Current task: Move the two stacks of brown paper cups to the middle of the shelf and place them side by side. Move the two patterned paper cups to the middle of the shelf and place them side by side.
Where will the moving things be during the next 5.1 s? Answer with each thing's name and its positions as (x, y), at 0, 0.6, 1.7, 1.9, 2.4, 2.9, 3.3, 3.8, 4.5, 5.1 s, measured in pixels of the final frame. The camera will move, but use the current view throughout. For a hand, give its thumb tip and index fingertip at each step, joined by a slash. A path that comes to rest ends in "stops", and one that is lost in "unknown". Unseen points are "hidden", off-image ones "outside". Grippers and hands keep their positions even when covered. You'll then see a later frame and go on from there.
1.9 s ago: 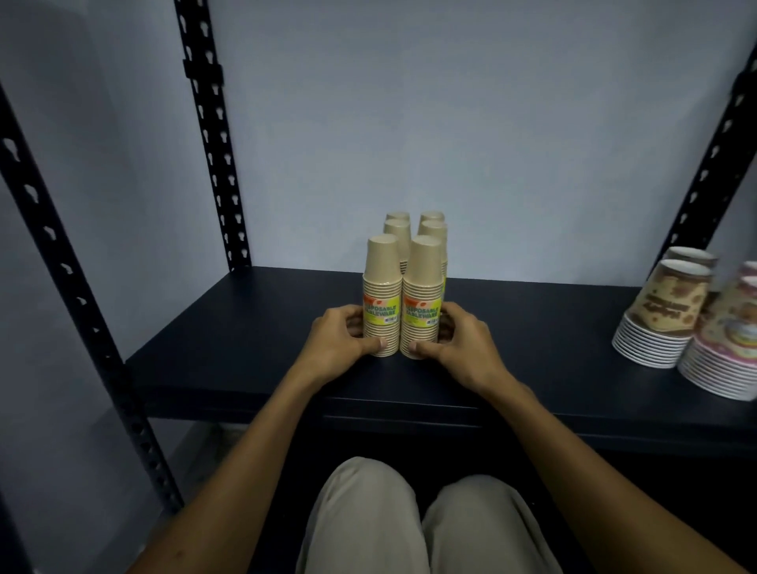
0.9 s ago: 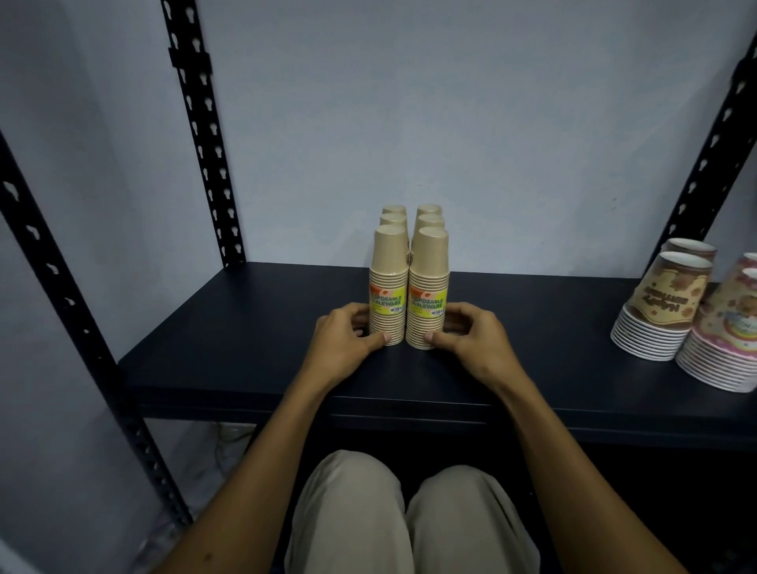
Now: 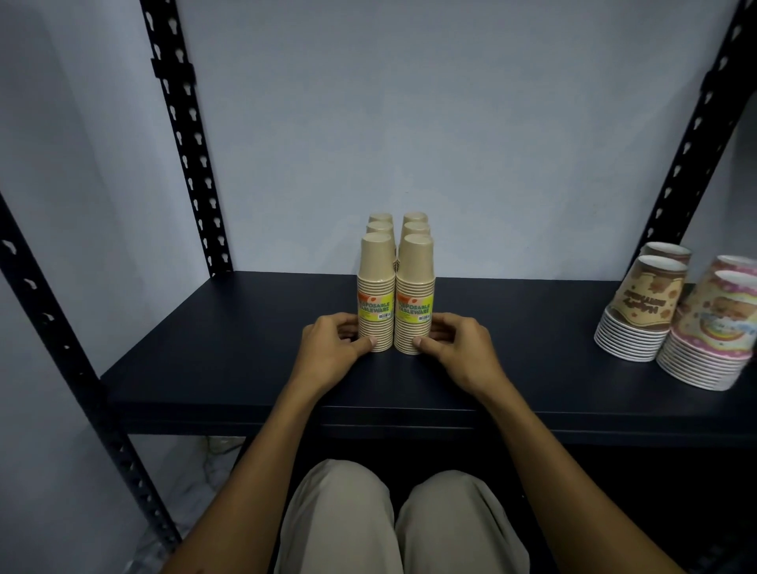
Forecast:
brown patterned birthday cup stack: (640, 308) (640, 308) (640, 308) (640, 308) (640, 308) (631, 306) (546, 291) (465, 273) stops
pink patterned bear cup stack: (713, 329) (713, 329) (713, 329) (713, 329) (713, 329) (703, 328) (604, 303) (510, 279) stops
left hand: (376, 337)/(364, 315) (375, 337)/(365, 315) (472, 379)/(470, 365) (533, 376)/(528, 355) (636, 349)/(596, 295) (629, 342)/(626, 302) (550, 325)/(528, 292) (471, 303)/(448, 283) (470, 304)/(440, 279) (470, 301)/(446, 284)
right hand: (415, 339)/(420, 313) (413, 339)/(419, 315) (522, 381)/(524, 373) (588, 392)/(592, 388) (712, 371)/outside (683, 357)/(741, 326) (597, 332)/(622, 295) (517, 310)/(523, 276) (511, 305)/(521, 274) (513, 306)/(521, 276)

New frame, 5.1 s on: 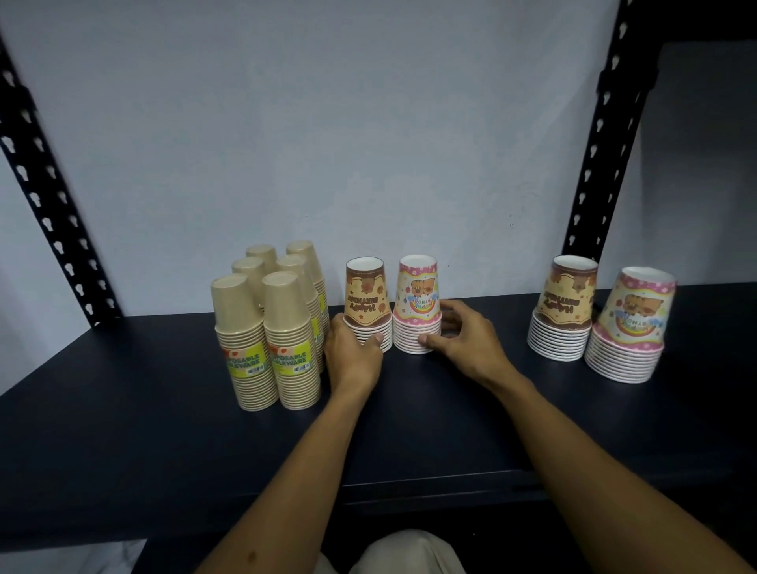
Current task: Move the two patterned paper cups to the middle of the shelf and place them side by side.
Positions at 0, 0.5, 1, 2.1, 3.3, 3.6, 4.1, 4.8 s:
brown patterned birthday cup stack: (564, 308) (564, 308) (564, 308) (564, 308) (574, 298) (574, 303) (535, 330) (373, 352)
pink patterned bear cup stack: (630, 323) (630, 323) (630, 323) (630, 323) (634, 306) (641, 311) (609, 340) (436, 350)
left hand: (376, 334)/(350, 317) (376, 335)/(352, 319) (376, 350)/(338, 325) (534, 394)/(517, 380) (568, 343)/(555, 305) (567, 348)/(547, 307) (532, 367)/(505, 322) (405, 380)/(377, 335)
right hand: (419, 338)/(430, 302) (418, 338)/(431, 303) (423, 344)/(449, 306) (609, 413)/(644, 432) (599, 360)/(641, 318) (598, 364)/(641, 323) (572, 380)/(606, 329) (435, 388)/(453, 328)

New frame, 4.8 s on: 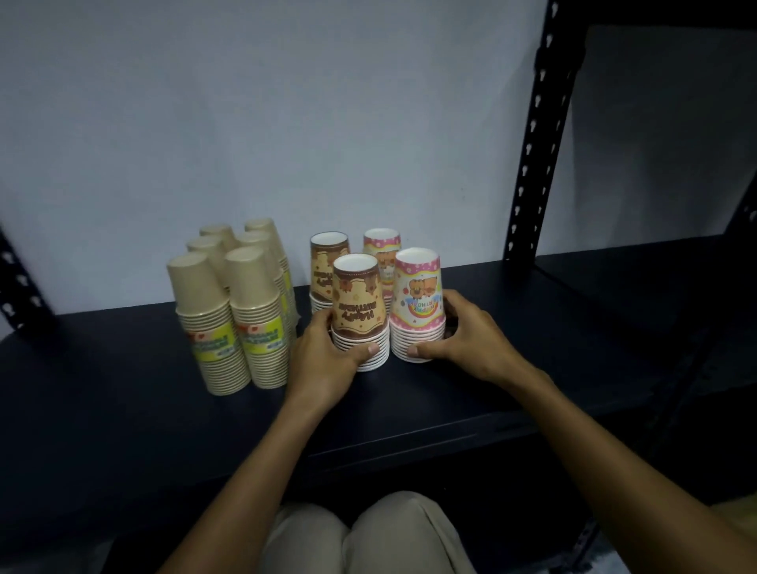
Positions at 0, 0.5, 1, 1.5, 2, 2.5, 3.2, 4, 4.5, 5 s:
brown patterned birthday cup stack: (358, 311) (339, 312) stops
pink patterned bear cup stack: (418, 304) (398, 305) (393, 306) (392, 309) (393, 310) (394, 312) (396, 314) (384, 326) stops
left hand: (378, 348)/(347, 308) (357, 343)/(319, 309) (357, 347)/(319, 314) (356, 346)/(318, 315) (355, 345)/(317, 313) (355, 346)/(319, 314) (355, 349)/(303, 316) (189, 415)/(195, 423) (175, 381)/(171, 387) (181, 354)/(180, 363)
right hand: (408, 352)/(420, 295) (390, 349)/(404, 295) (391, 353)/(405, 299) (389, 353)/(403, 300) (390, 351)/(402, 302) (392, 350)/(406, 301) (394, 354)/(406, 305) (400, 362)/(412, 323) (415, 332)/(437, 304) (324, 267)/(328, 245)

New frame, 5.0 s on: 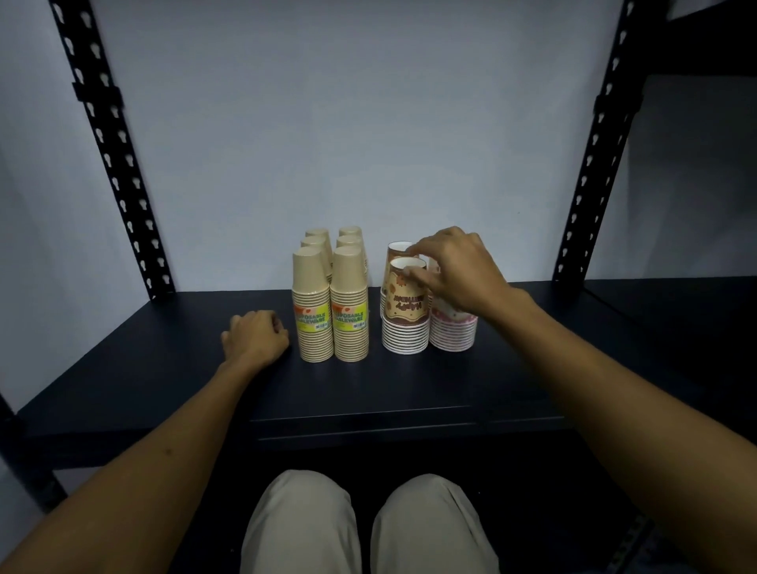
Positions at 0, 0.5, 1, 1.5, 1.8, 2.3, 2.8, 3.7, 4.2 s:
brown patterned birthday cup stack: (396, 252) (396, 252) (396, 252) (396, 252) (394, 260) (385, 274) (387, 273) stops
left hand: (280, 328)/(278, 335) (286, 321)/(279, 330) (292, 323)/(281, 324) (296, 318)/(285, 324) (295, 320)/(285, 322) stops
right hand: (406, 265)/(408, 250) (416, 260)/(420, 250) (454, 269)/(448, 263) (414, 230)/(409, 225) (400, 247)/(395, 240) (393, 249)/(392, 244) (400, 248)/(395, 242) (432, 243)/(437, 242) (428, 242)/(433, 243)

